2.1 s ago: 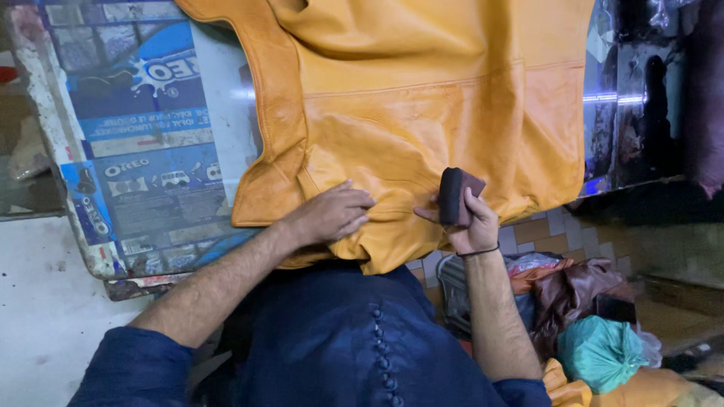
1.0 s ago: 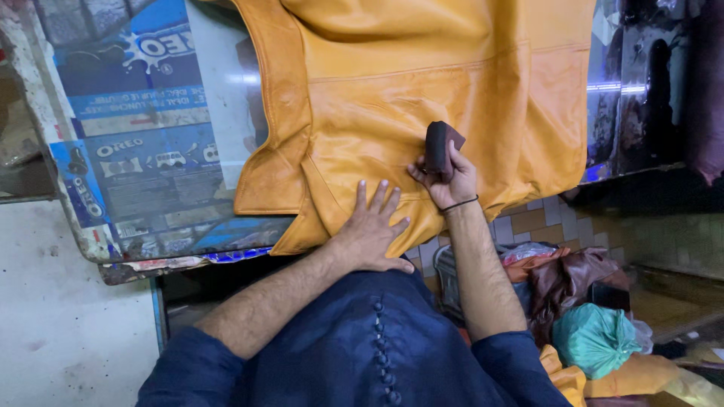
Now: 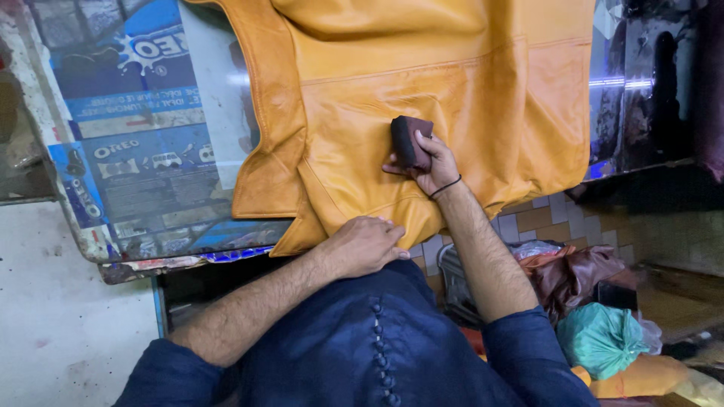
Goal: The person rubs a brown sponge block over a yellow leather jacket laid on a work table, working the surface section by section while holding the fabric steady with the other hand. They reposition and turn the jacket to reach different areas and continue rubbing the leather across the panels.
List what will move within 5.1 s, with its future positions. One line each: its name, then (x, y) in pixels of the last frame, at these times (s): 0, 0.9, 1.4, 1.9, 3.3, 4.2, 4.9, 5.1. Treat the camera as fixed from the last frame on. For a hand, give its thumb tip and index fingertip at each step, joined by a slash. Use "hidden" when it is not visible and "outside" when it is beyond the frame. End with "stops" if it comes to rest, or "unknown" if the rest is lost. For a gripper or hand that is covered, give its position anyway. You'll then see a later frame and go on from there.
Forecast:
yellow leather jacket: (424, 74) (419, 71) (419, 75) (428, 80) (422, 92) (429, 69) (428, 59) (431, 52)
brown sponge block: (411, 141) (362, 197) (339, 212) (364, 176) (344, 179) (384, 186) (388, 203) (400, 172)
left hand: (404, 254)/(394, 239) (345, 234)/(313, 184) (339, 239)/(302, 183) (321, 204)/(305, 175) (305, 214)/(275, 170) (360, 234)/(296, 204) (355, 232)/(301, 221) (354, 234)/(322, 241)
right hand: (420, 132)/(406, 126) (370, 202)/(367, 185) (360, 206)/(351, 193) (367, 190)/(362, 171) (361, 175)/(354, 155) (405, 183)/(380, 170) (401, 196)/(376, 194) (410, 180)/(394, 171)

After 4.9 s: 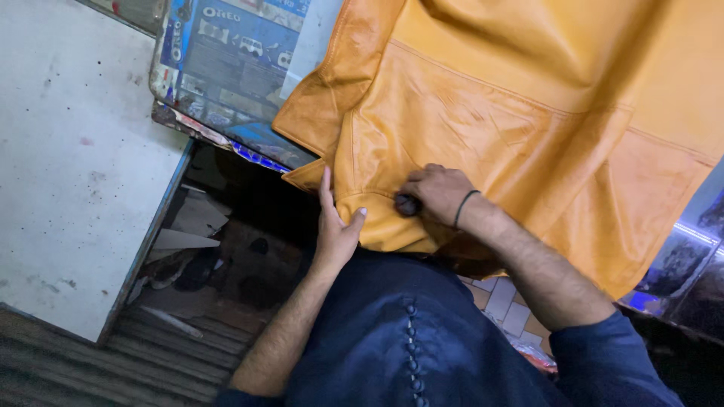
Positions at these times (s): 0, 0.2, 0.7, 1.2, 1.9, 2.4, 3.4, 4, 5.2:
yellow leather jacket: (526, 90) (533, 86) (538, 79) (537, 84) (536, 76) (525, 73) (476, 90) (449, 87) (437, 105)
brown sponge block: (408, 203) (436, 182) (444, 176) (401, 174) (399, 200) (678, 206) (605, 265) (657, 243) (631, 246)
left hand: (363, 211)/(323, 169) (362, 211)/(331, 200) (370, 198)/(345, 205) (357, 196)/(353, 210) (351, 198)/(342, 194) (371, 144)/(350, 104) (281, 81)/(242, 41) (242, 35)/outside outside
right hand: (424, 204)/(402, 189) (441, 194)/(431, 177) (457, 195)/(443, 172) (409, 178)/(393, 165) (415, 207)/(395, 193) (687, 202)/(702, 194) (616, 262)/(626, 256) (682, 246)/(700, 248) (646, 248)/(663, 253)

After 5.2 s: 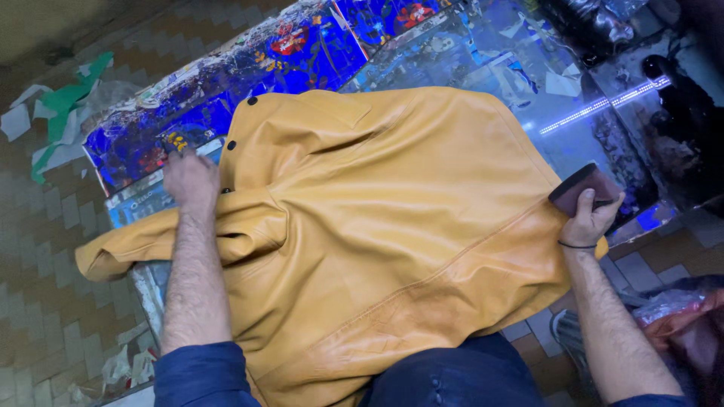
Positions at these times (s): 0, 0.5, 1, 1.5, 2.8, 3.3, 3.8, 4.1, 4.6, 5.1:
yellow leather jacket: (368, 237) (379, 234) (393, 224) (403, 207) (388, 222) (370, 254) (398, 201) (385, 209) (364, 219) (357, 219)
brown sponge block: (584, 190) (578, 196) (579, 196) (581, 196) (586, 198) (588, 198) (590, 200) (590, 198) (592, 188) (600, 184)
left hand: (203, 154)/(191, 150) (276, 103)/(236, 85) (272, 129)/(291, 145) (300, 79)/(317, 63) (384, 103)/(384, 105) (372, 179)/(382, 154) (428, 54)/(458, 33) (355, 147)/(353, 132) (348, 225)/(330, 230) (373, 217)/(343, 193)
right hand: (592, 183)/(609, 172) (584, 190)/(594, 182) (585, 189)/(594, 179) (588, 190)/(597, 180) (594, 195)/(602, 187) (595, 197)/(604, 187) (599, 200)/(610, 189) (597, 198)/(606, 188) (602, 185)/(612, 175) (610, 180)/(623, 169)

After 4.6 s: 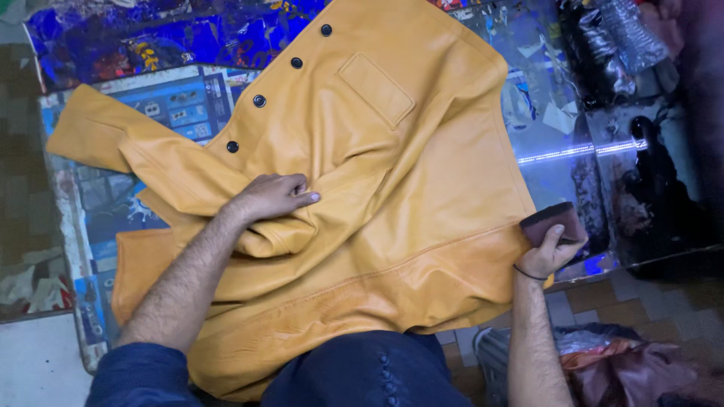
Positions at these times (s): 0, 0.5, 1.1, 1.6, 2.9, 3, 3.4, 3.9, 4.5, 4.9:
yellow leather jacket: (334, 198) (325, 196) (305, 183) (307, 191) (353, 159) (354, 158) (351, 164) (356, 182) (364, 187) (361, 175)
brown sponge block: (552, 226) (560, 224) (555, 216) (519, 132) outside outside (500, 163) (505, 211) (501, 212) (547, 108)
left hand: (315, 200)/(295, 200) (343, 198)/(319, 165) (279, 159)/(275, 110) (336, 170)/(316, 136) (353, 143)/(345, 101) (351, 143)/(343, 103) (351, 143)/(339, 104) (395, 106)/(374, 71) (405, 99)/(420, 81) (400, 132)/(400, 114)
right hand: (562, 225)/(573, 218) (570, 222)/(584, 216) (569, 208)/(582, 201) (529, 122)/(532, 106) outside outside (515, 158)/(513, 147) (511, 208)/(510, 197) (507, 208)/(509, 199) (562, 94)/(567, 87)

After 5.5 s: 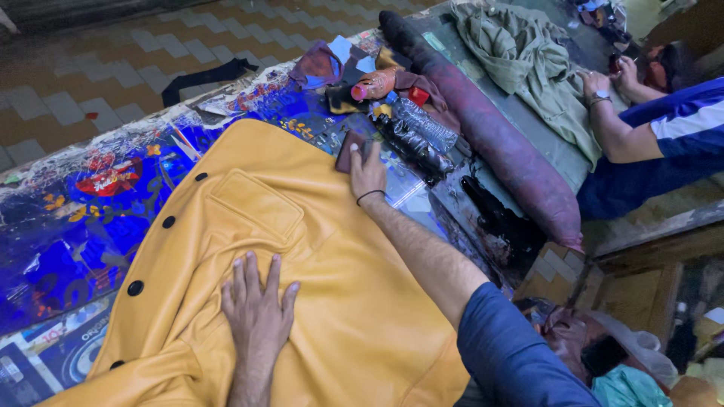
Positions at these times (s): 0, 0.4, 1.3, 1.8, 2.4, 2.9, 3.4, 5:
yellow leather jacket: (277, 311) (281, 289) (277, 317) (282, 316) (282, 334) (280, 326) (280, 321) (284, 334)
brown sponge block: (353, 151) (372, 140) (447, 295) (442, 303) (440, 278) (386, 210) (382, 205) (447, 255)
left hand: (290, 286)/(267, 259) (286, 286)/(255, 262) (354, 259)/(338, 228) (347, 258)/(340, 230) (359, 240)/(362, 212) (364, 202)/(358, 175) (360, 206)/(351, 176) (357, 190)/(359, 175)
right hand: (360, 135)/(375, 135) (373, 135)/(384, 136) (456, 289)/(454, 277) (448, 299)/(447, 288) (444, 274)/(440, 263) (386, 209)/(383, 198) (396, 225)/(381, 221) (461, 263)/(447, 248)

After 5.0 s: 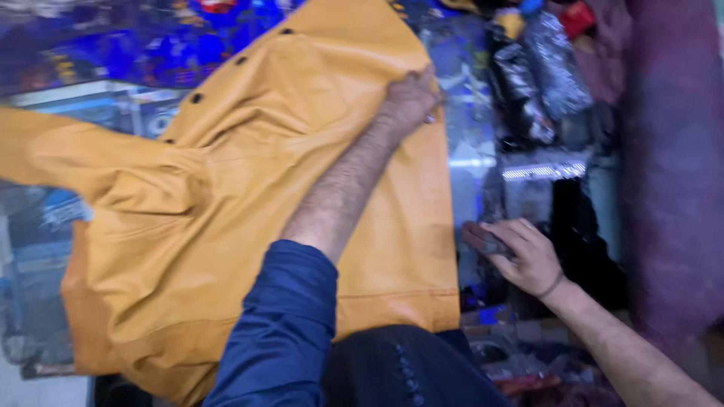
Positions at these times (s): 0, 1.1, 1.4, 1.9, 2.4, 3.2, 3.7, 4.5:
yellow leather jacket: (277, 198) (269, 193) (267, 186) (289, 179) (318, 191) (306, 194) (298, 200) (292, 201)
brown sponge block: (482, 240) (437, 286) (429, 213) (579, 165) (594, 226) (580, 271) (567, 248) (551, 270)
left hand: (434, 113)/(447, 98) (459, 86)/(455, 93) (447, 99)/(447, 94) (415, 116)/(441, 101) (352, 162)/(350, 138) (354, 155)/(351, 132) (356, 154)/(353, 130) (340, 146)/(336, 138)
right hand: (493, 259)/(485, 232) (452, 269)/(437, 259) (442, 209)/(422, 197) (578, 173)/(598, 150) (596, 234)/(603, 224) (591, 273)/(596, 262) (590, 270)/(573, 252) (584, 282)/(566, 270)

